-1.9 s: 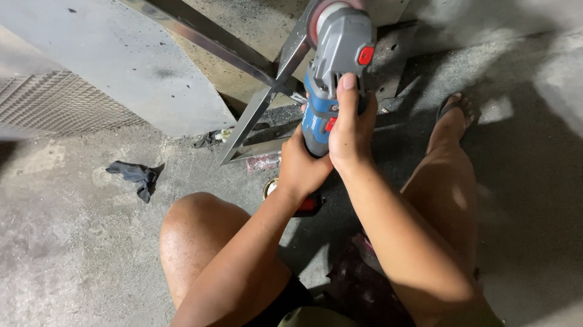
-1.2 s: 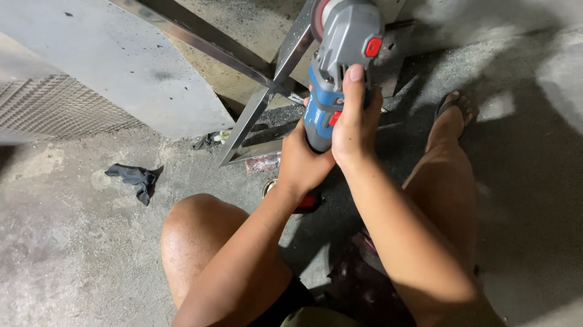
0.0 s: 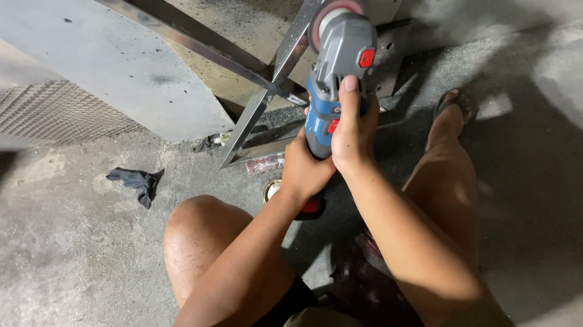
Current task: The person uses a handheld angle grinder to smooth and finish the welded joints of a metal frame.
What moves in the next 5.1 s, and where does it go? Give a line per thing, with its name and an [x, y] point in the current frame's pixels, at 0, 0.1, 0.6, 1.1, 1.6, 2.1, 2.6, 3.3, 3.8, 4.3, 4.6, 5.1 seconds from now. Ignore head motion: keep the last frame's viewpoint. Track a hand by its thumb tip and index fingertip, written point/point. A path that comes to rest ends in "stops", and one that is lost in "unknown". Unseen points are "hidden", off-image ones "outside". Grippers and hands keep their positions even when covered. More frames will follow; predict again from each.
blue and gray angle grinder: [325, 107] [323, 113] [330, 98] [319, 113] [319, 118] [318, 112] [320, 103] [323, 103] [315, 119] [318, 109] [315, 119] [324, 100]
left hand: [343, 149]/[324, 134] [343, 153]/[324, 138] [346, 145]/[327, 129] [342, 155]/[324, 139] [343, 157]/[325, 144] [343, 151]/[324, 138] [346, 144]/[327, 130] [346, 145]/[328, 131] [348, 156]/[331, 143] [346, 147]/[328, 135] [347, 155]/[329, 144] [345, 145]/[327, 130]
right hand: [350, 84]/[344, 75] [345, 89]/[340, 78] [363, 67]/[328, 82] [339, 90]/[333, 80] [337, 96]/[333, 79] [327, 83]/[331, 79] [338, 78]/[334, 75] [343, 79]/[342, 78] [321, 89]/[324, 85] [323, 74]/[327, 81] [317, 86]/[322, 86] [347, 78]/[347, 72]

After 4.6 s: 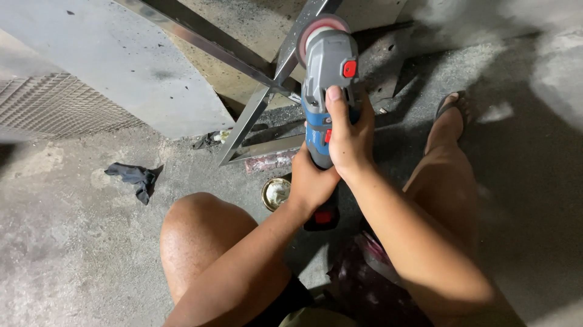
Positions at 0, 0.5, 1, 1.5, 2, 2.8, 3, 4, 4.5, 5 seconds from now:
blue and gray angle grinder: [319, 119] [328, 101] [321, 116] [312, 126] [314, 125] [307, 135] [307, 134] [306, 130] [301, 134] [307, 128]
left hand: [350, 156]/[332, 145] [348, 146]/[330, 131] [348, 156]/[330, 141] [342, 164]/[325, 151] [344, 163]/[326, 149] [340, 171]/[324, 158] [340, 171]/[324, 158] [338, 164]/[320, 151] [334, 168]/[318, 154] [336, 160]/[320, 147]
right hand: [323, 87]/[327, 86] [353, 79]/[352, 73] [340, 93]/[335, 83] [316, 97]/[322, 94] [318, 96]/[325, 95] [308, 107]/[320, 101] [307, 106]/[322, 99] [306, 101]/[320, 93] [302, 108]/[314, 98] [313, 104]/[317, 90]

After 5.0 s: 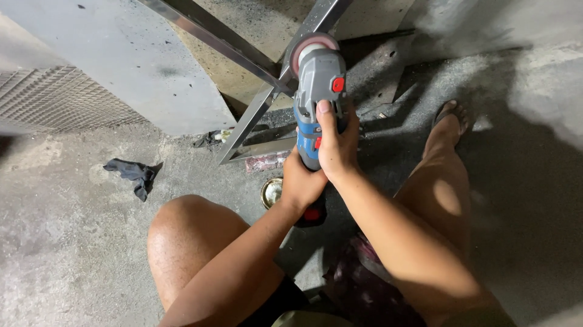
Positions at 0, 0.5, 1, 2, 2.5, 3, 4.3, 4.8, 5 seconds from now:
blue and gray angle grinder: [310, 128] [313, 126] [311, 130] [309, 131] [312, 132] [304, 135] [311, 131] [308, 140] [311, 136]
left hand: [337, 161]/[321, 148] [340, 160]/[323, 146] [340, 164]/[323, 152] [341, 165]/[325, 152] [343, 166]/[326, 153] [336, 169]/[320, 158] [340, 166]/[325, 154] stops
right hand: [318, 104]/[321, 90] [319, 99]/[319, 95] [313, 102]/[325, 97] [310, 101]/[320, 97] [313, 105]/[321, 101] [303, 108]/[311, 103] [309, 105]/[317, 103] [306, 114]/[324, 108] [311, 109]/[319, 104]

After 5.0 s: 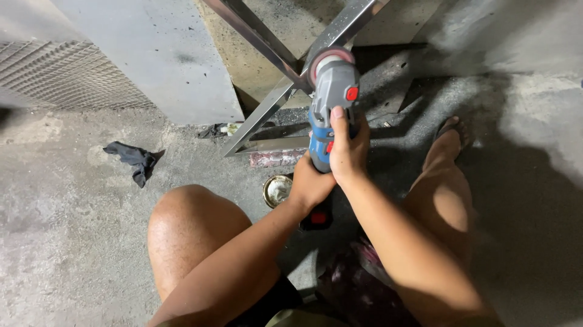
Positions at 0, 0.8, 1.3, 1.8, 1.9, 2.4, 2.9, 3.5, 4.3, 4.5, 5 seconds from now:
blue and gray angle grinder: [322, 133] [328, 127] [323, 133] [324, 132] [325, 130] [327, 130] [312, 143] [314, 140] [313, 141] [309, 146] [314, 141]
right hand: [329, 106]/[335, 102] [337, 100]/[335, 99] [328, 106]/[331, 104] [331, 104]/[333, 103] [332, 103]/[335, 99] [334, 102]/[336, 101] [316, 120]/[324, 112] [317, 119]/[325, 108] [317, 119]/[327, 109] [313, 124]/[323, 113] [316, 118]/[329, 106]

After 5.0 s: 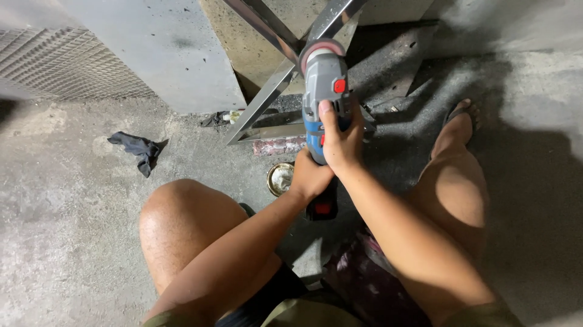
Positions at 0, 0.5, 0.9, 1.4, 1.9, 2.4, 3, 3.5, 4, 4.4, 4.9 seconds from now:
blue and gray angle grinder: [315, 126] [309, 136] [314, 128] [308, 134] [308, 133] [313, 126] [312, 129] [307, 132] [310, 130] [305, 138] [306, 133]
right hand: [316, 102]/[330, 90] [311, 111]/[325, 98] [315, 104]/[327, 94] [307, 109]/[323, 95] [307, 109]/[322, 94] [315, 103]/[324, 93] [314, 104]/[325, 94] [309, 106]/[322, 93] [312, 106]/[325, 96] [304, 112]/[314, 103] [307, 108]/[321, 94]

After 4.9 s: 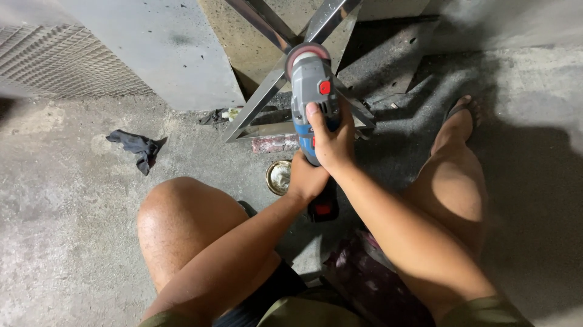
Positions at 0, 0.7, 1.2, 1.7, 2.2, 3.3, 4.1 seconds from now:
blue and gray angle grinder: [305, 129] [305, 128] [305, 130] [302, 136] [304, 132] [302, 138] [319, 151]
left hand: [340, 162]/[327, 153] [340, 162]/[326, 152] [339, 162]/[325, 152] [341, 167]/[328, 158] [343, 165]/[329, 156] [346, 173]/[330, 160] [340, 195]/[324, 177]
right hand: [305, 104]/[320, 90] [302, 103]/[319, 90] [305, 106]/[316, 97] [298, 111]/[311, 102] [304, 107]/[314, 99] [300, 114]/[311, 104] [291, 161]/[314, 134]

